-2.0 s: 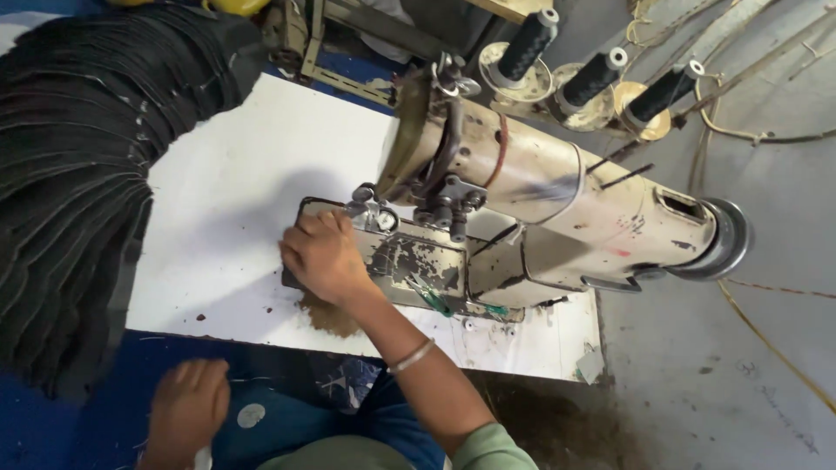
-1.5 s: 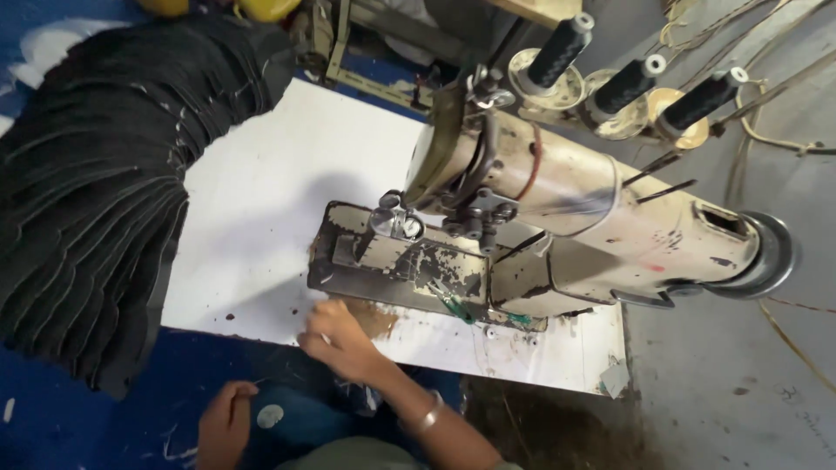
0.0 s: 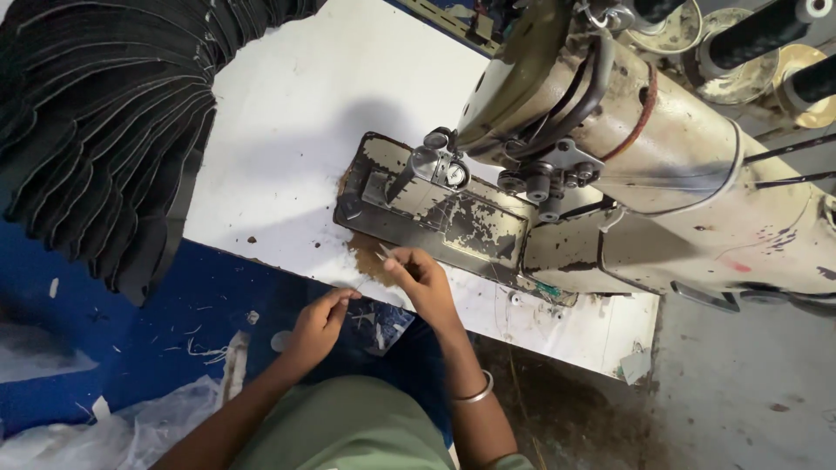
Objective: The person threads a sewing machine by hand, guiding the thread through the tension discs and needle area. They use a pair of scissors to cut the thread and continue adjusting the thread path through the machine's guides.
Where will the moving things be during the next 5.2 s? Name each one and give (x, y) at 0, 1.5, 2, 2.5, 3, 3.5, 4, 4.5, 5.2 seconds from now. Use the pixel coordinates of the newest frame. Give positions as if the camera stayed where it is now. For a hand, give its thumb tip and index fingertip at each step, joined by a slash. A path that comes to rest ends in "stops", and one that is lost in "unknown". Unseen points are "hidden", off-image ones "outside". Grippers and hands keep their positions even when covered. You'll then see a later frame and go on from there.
green thread snips: (398, 262) (485, 271) stops
sewing thread: (367, 281) (438, 187) (458, 183) (462, 171) (456, 167) (455, 173) (454, 172) (457, 163) (413, 243)
left hand: (346, 301)/(355, 293) (442, 170)/(435, 165) (446, 174)/(443, 162) (448, 174)/(446, 163) (444, 170)/(442, 162) (441, 173)/(439, 162) (441, 170)/(439, 158) (448, 164)/(443, 156) (399, 239)/(402, 230)
right hand: (392, 265)/(391, 260) (417, 218)/(422, 218) (467, 207)/(466, 203) (473, 178)/(475, 175) (466, 179)/(467, 176) (466, 181)/(467, 177) (466, 183)/(467, 178) (462, 168)/(469, 163) (415, 255)/(420, 244)

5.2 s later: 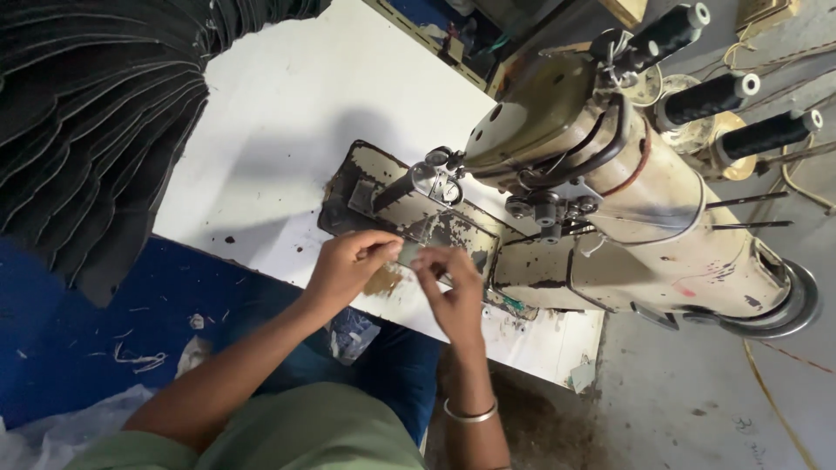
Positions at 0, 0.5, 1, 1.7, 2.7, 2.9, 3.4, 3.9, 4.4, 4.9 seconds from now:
sewing thread: (410, 253) (397, 235) (455, 191) (457, 181) (453, 181) (454, 181) (456, 181) (453, 180) (447, 175) (443, 174)
left hand: (397, 249)/(399, 241) (374, 239)/(377, 230) (319, 237)/(321, 226) (320, 238)/(320, 226) (317, 240)/(318, 226) (317, 241)/(316, 227) (317, 241)/(317, 228) (317, 233)/(317, 222) (430, 179)/(433, 168) (434, 175)/(435, 168)
right hand: (412, 265)/(417, 255) (413, 251)/(412, 236) (455, 197)/(458, 195) (455, 189)/(453, 191) (452, 189)/(451, 192) (452, 189)/(452, 191) (456, 188)/(451, 186) (453, 187)/(449, 189) (452, 187)/(449, 183) (448, 186)/(453, 181)

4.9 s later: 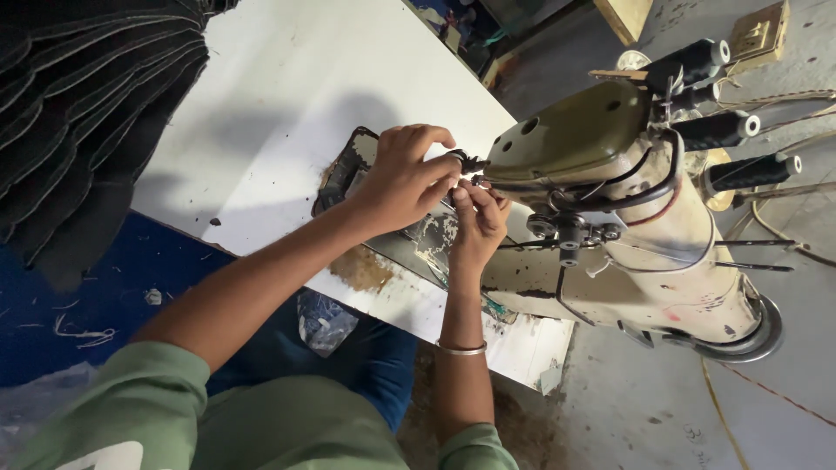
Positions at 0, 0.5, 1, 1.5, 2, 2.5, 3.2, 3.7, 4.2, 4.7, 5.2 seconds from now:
green thread snips: hidden hidden (436, 268) (446, 276) (439, 276) (439, 278) (446, 283) (446, 287) stops
sewing thread: (457, 181) (439, 192) (469, 201) (506, 212) (554, 226) (538, 218) (536, 220) (461, 308) (428, 327) (431, 270) (383, 264)
left hand: (451, 183)/(453, 176) (400, 201)/(399, 200) (320, 198)/(315, 188) (398, 250)/(392, 245) (546, 231)/(552, 218) (541, 225)/(537, 218) (535, 225)/(531, 224) (408, 350)/(405, 346) (372, 383)/(370, 372) (399, 305)/(413, 313) (326, 318)/(334, 322)
right hand: (458, 192)/(463, 187) (476, 213)/(482, 212) (429, 269)/(441, 258) (441, 267)/(445, 264) (430, 269)/(436, 267) (429, 270)/(435, 267) (436, 273)/(445, 272) (453, 285)/(442, 279) (463, 344)/(448, 332) (481, 341)/(465, 341) (664, 150)/(697, 173)

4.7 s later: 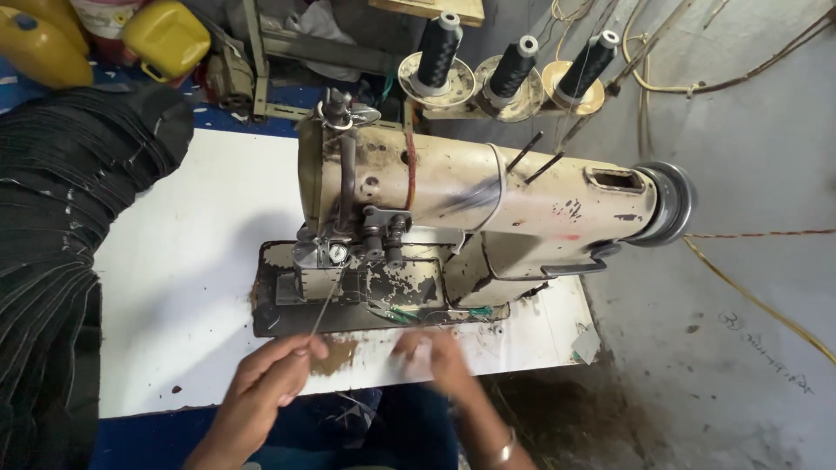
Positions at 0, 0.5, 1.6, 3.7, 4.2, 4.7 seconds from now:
sewing thread: (323, 311) (323, 322) (333, 330) hidden hidden (240, 394)
left hand: (302, 355)/(327, 354) (287, 395)/(300, 394) (298, 419)/(321, 416) unknown
right hand: (410, 346)/(402, 353) (496, 81)/(540, 79) (387, 293)/(392, 289) (410, 313)/(416, 299) (374, 268)/(406, 238) (291, 343)/(308, 306)

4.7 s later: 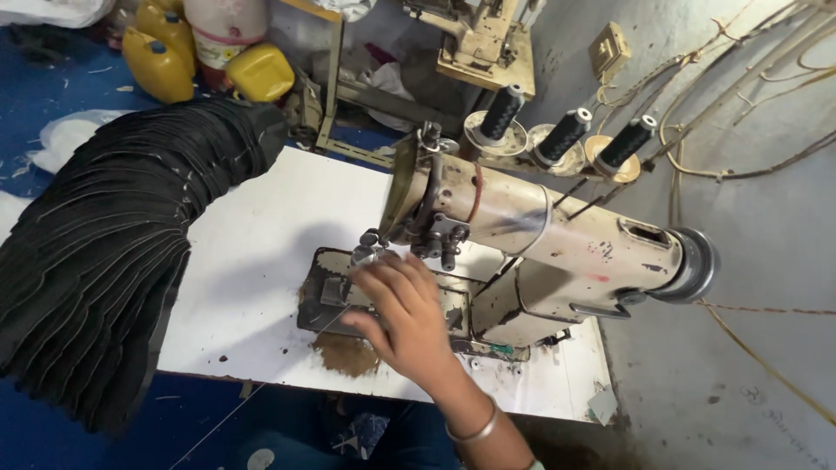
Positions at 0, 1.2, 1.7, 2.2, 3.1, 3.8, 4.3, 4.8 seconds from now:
green thread snips: (422, 329) (422, 329) (422, 336) (443, 335) (396, 353) (395, 339) (408, 346) (408, 346)
sewing thread: (259, 388) (445, 283) hidden hidden (373, 330) (361, 322) (374, 327) (394, 249)
left hand: (58, 448)/(88, 436) (410, 279)/(431, 266) (403, 373)/(433, 351) (381, 450)/(402, 428) (359, 331)/(365, 330) (341, 327)/(352, 322) (366, 338)/(371, 336) (390, 254)/(394, 241)
right hand: (349, 308)/(370, 280) (438, 415)/(420, 416) (424, 324)/(423, 311) (422, 330)/(404, 318) (382, 360)/(384, 341) (386, 338)/(398, 329) (376, 317)/(389, 288) (400, 262)/(389, 255)

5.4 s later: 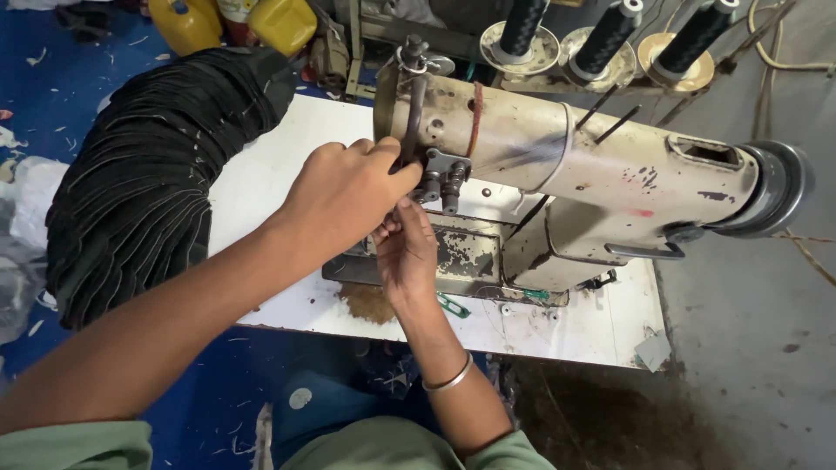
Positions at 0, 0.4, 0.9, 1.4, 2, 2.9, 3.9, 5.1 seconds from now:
sewing thread: (404, 195) (409, 199) (409, 197) (408, 197) (408, 198) hidden (381, 291) (408, 354)
metal sewing machine handwheel: (776, 191) (776, 191) (776, 191) (776, 191) (776, 191) (776, 191) (749, 204) (755, 179)
left hand: (388, 189)/(395, 176) (389, 192)/(413, 169) (390, 194)/(405, 174) (387, 206)/(411, 165) (387, 203)/(412, 163) (409, 197)/(419, 175) (371, 315)/(372, 319) (391, 359)/(399, 356)
right hand: (407, 203)/(400, 209) (410, 202)/(401, 211) (407, 199)/(398, 204) (406, 200)/(398, 204) (406, 200)/(397, 204) (403, 201)/(393, 198) (760, 164)/(796, 160) (415, 356)/(413, 307)

